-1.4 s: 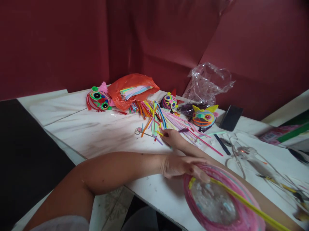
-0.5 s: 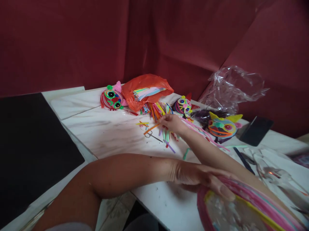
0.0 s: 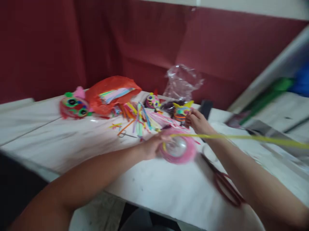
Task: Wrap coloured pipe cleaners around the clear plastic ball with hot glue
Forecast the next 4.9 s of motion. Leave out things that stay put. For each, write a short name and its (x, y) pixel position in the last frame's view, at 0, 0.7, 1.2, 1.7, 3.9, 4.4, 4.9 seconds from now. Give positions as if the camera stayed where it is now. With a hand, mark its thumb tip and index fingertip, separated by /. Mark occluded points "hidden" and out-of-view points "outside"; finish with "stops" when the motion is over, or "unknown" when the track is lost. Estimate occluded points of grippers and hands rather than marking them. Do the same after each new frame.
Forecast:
clear plastic ball wrapped in pink pipe cleaners: (177, 146) (169, 132) (159, 121) (168, 130) (172, 135) stops
long yellow pipe cleaner: (232, 137) (186, 112) (169, 97) (190, 110) (202, 117) (204, 122) (202, 116)
white hot glue gun: (221, 139) (221, 139) (237, 131) (230, 142) (219, 154) (215, 156) (219, 154)
left hand: (173, 140)/(178, 135) (167, 125)/(167, 121) (154, 115)/(155, 113) (165, 127)/(161, 121) (171, 135)/(164, 122) (175, 138)/(166, 124) (171, 135)/(164, 122)
right hand: (185, 116)/(192, 116) (231, 141)/(230, 140) (237, 141)/(238, 134) (225, 149)/(215, 148) (216, 162)/(208, 165) (214, 165)/(205, 167) (216, 163)/(209, 165)

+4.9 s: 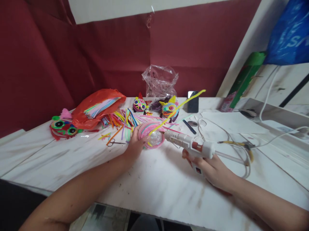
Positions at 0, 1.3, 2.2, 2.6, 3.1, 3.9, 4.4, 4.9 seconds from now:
long yellow pipe cleaner: (175, 112) (179, 117) (171, 112) (169, 109) (162, 104) (176, 118) (159, 138) (160, 139)
white hot glue gun: (192, 146) (190, 150) (192, 145) (192, 145) (208, 125) (209, 130) (210, 133) (210, 133)
left hand: (149, 136)/(144, 125) (152, 139)/(147, 127) (147, 134)/(143, 124) (148, 135)/(145, 124) (145, 131)/(143, 124) (151, 140)/(145, 127) (153, 141)/(145, 126) (154, 142)/(147, 126)
right hand: (189, 155)/(186, 159) (187, 159)/(183, 162) (190, 155)/(187, 160) (190, 155)/(186, 159) (205, 134)/(202, 138) (184, 135)/(180, 131) (162, 139)/(165, 143) (163, 139)/(168, 143)

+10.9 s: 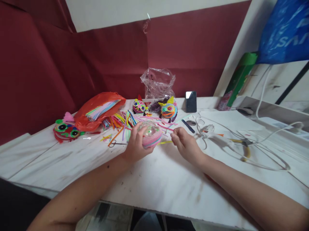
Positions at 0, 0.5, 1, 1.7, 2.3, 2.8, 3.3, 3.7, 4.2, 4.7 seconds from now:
clear plastic ball wrapped in pink pipe cleaners: (150, 136) (154, 139) (154, 139) (146, 131) (147, 134) (148, 134) (149, 134) (152, 137) stops
long yellow pipe cleaner: (165, 142) (167, 147) (167, 148) (158, 124) (155, 110) (157, 112) (161, 112) (169, 117) (171, 119) (171, 119)
white hot glue gun: (208, 130) (208, 130) (208, 130) (208, 130) (208, 131) (209, 133) (205, 126) (186, 142) stops
left hand: (152, 143)/(147, 127) (153, 147)/(155, 133) (154, 147)/(154, 132) (147, 130)/(139, 122) (144, 130)/(144, 128) (144, 131)/(145, 127) (145, 133)/(145, 127) (149, 135)/(148, 127) stops
right hand: (172, 134)/(176, 139) (171, 134)/(175, 142) (170, 137)/(169, 139) (198, 109)/(193, 115) (204, 135)/(211, 138) (209, 138)/(214, 138) (203, 131)/(196, 136) (184, 149)/(179, 152) stops

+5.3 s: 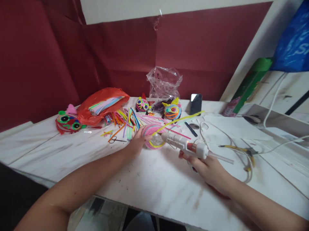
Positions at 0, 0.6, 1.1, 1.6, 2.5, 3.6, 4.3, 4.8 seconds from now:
clear plastic ball wrapped in pink pipe cleaners: (154, 137) (153, 136) (152, 134) (151, 133) (154, 137) (151, 133) (150, 132) (150, 130)
long yellow pipe cleaner: (175, 121) (173, 118) (168, 114) (166, 112) (175, 121) (169, 115) (164, 110) (163, 109)
left hand: (152, 137)/(151, 126) (150, 135)/(149, 125) (148, 132)/(147, 124) (147, 131)/(147, 124) (153, 136)/(150, 126) (148, 133)/(146, 124) (147, 131)/(146, 123) (146, 129)/(145, 123)

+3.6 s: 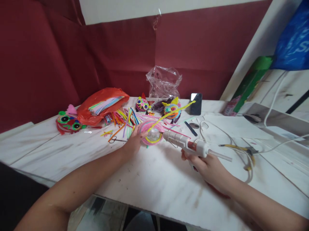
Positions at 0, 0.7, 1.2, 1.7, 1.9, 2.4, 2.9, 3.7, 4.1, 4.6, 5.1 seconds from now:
clear plastic ball wrapped in pink pipe cleaners: (151, 133) (150, 131) (149, 130) (150, 132) (150, 133) (152, 136) (155, 137) stops
long yellow pipe cleaner: (168, 115) (163, 110) (163, 108) (166, 111) (171, 117) (160, 137) (158, 148) (158, 145) (156, 152) stops
white hot glue gun: (188, 144) (188, 145) (186, 146) (206, 138) (212, 136) stops
left hand: (148, 132)/(146, 123) (147, 131)/(146, 123) (145, 128)/(145, 122) (147, 130)/(145, 123) (149, 133)/(145, 123) (152, 139)/(146, 123) (157, 143)/(149, 125) stops

